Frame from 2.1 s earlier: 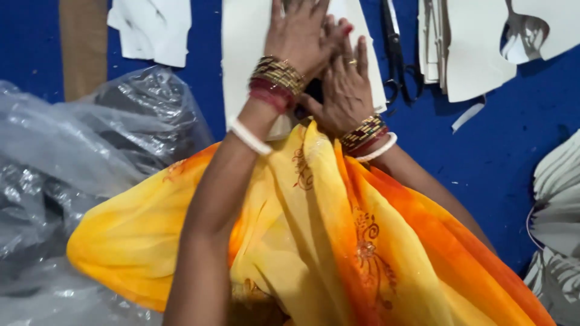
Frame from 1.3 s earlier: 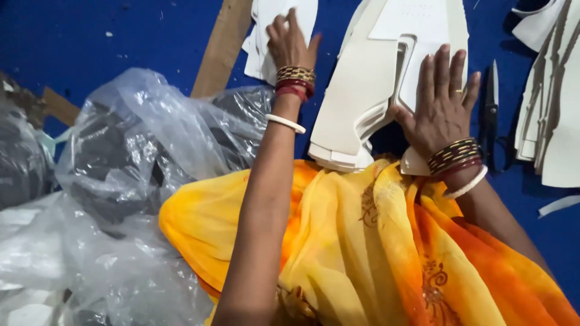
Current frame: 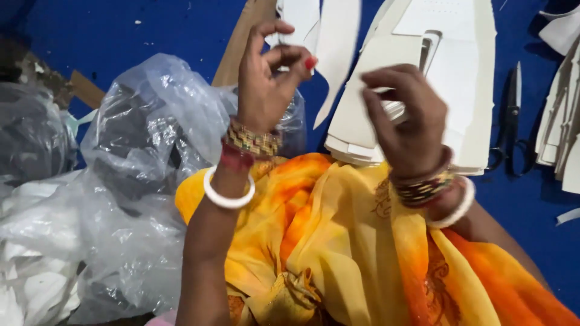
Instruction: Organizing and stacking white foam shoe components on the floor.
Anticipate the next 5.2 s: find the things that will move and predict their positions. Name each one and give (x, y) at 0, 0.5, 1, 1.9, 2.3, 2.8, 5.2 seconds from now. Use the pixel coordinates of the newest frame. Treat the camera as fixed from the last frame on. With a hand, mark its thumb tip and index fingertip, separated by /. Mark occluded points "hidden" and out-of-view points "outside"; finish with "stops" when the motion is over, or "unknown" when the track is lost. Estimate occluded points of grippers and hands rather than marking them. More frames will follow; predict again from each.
white side panel with curved tip: (337, 45) (332, 71) (346, 94) (347, 86) (366, 94) (332, 85) (364, 100)
left hand: (310, 62)/(290, 31) (314, 112)/(285, 86) (331, 115)/(305, 89) (318, 110)/(317, 82) (322, 113)/(331, 93) (323, 102)/(344, 87) (364, 125)/(365, 91)
right hand: (366, 91)/(369, 78) (325, 114)/(327, 106) (347, 118)/(348, 109) (442, 113)/(446, 108) (397, 126)/(406, 86) (360, 129)/(357, 96) (387, 74)/(388, 75)

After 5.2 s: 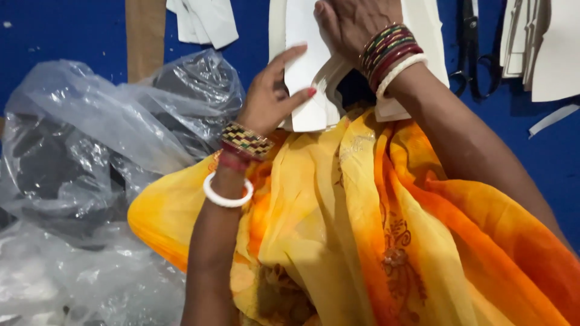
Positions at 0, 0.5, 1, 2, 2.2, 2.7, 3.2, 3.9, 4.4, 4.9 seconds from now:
white side panel with curved tip: (305, 50) (302, 57) (311, 19) (311, 19) (311, 19) (311, 19) hidden hidden hidden hidden
cream U-shaped foam shoe upper: (559, 50) (559, 50) (559, 50) (559, 50) (559, 50) outside (282, 144) (332, 1) outside outside
left hand: (312, 86)/(300, 42) (302, 110)/(296, 84) (342, 93)/(314, 47) (368, 106)/(343, 43) (363, 108)/(344, 42) (343, 116)/(335, 47) (255, 197)/(258, 165) (316, 94)/(254, 44) (216, 28)/(168, 16) (221, 48)/(209, 24)

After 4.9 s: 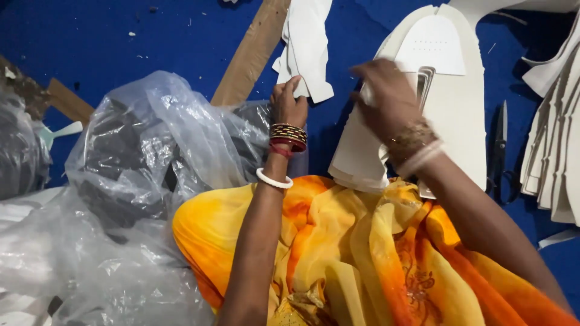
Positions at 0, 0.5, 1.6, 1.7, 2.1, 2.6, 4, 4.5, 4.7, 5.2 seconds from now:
white foam side panel: (310, 43) (314, 44) (448, 119) (446, 116) (444, 117) (443, 113) (450, 133) (445, 124) (448, 104) (448, 104)
left hand: (303, 101)/(301, 82) (294, 88)/(289, 75) (404, 84)/(427, 65) (404, 85)/(428, 68) (403, 88)/(427, 71) (403, 92)/(432, 73) unknown
right hand: (355, 102)/(360, 70) (335, 70)/(336, 48) (466, 127)/(465, 121) (464, 126)/(463, 120) (461, 126)/(459, 122) (459, 124)/(459, 122) (452, 178)/(451, 165) (443, 170)/(455, 153) (435, 144)/(479, 116) (415, 146)/(456, 104)

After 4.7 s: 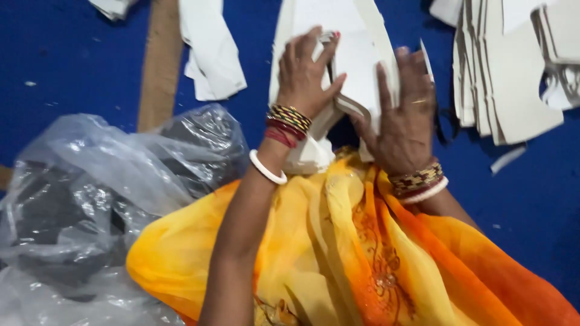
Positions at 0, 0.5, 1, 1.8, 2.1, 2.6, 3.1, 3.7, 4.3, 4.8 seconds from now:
white foam side panel: (214, 47) (214, 47) (214, 47) (214, 47) (214, 47) (181, 12) (153, 74) (260, 23) (285, 54) (285, 54)
white foam side panel: hidden hidden hidden hidden hidden hidden (206, 54) (206, 54) (218, 81) (268, 115)
left hand: (343, 72)/(337, 30) (393, 80)/(384, 19) (267, 2)/outside outside outside (216, 49)/(165, 13) (164, 82)/(163, 69) (220, 119)/(206, 104) (227, 132)/(223, 115) (259, 150)/(250, 144)
right hand: (358, 110)/(386, 71) (340, 118)/(365, 63) (338, 116)/(367, 56) (332, 115)/(354, 60) (327, 108)/(348, 55) (330, 112)/(353, 59) (261, 118)/(262, 69) (252, 26)/outside (236, 98)/(255, 71) (360, 164)/(363, 140)

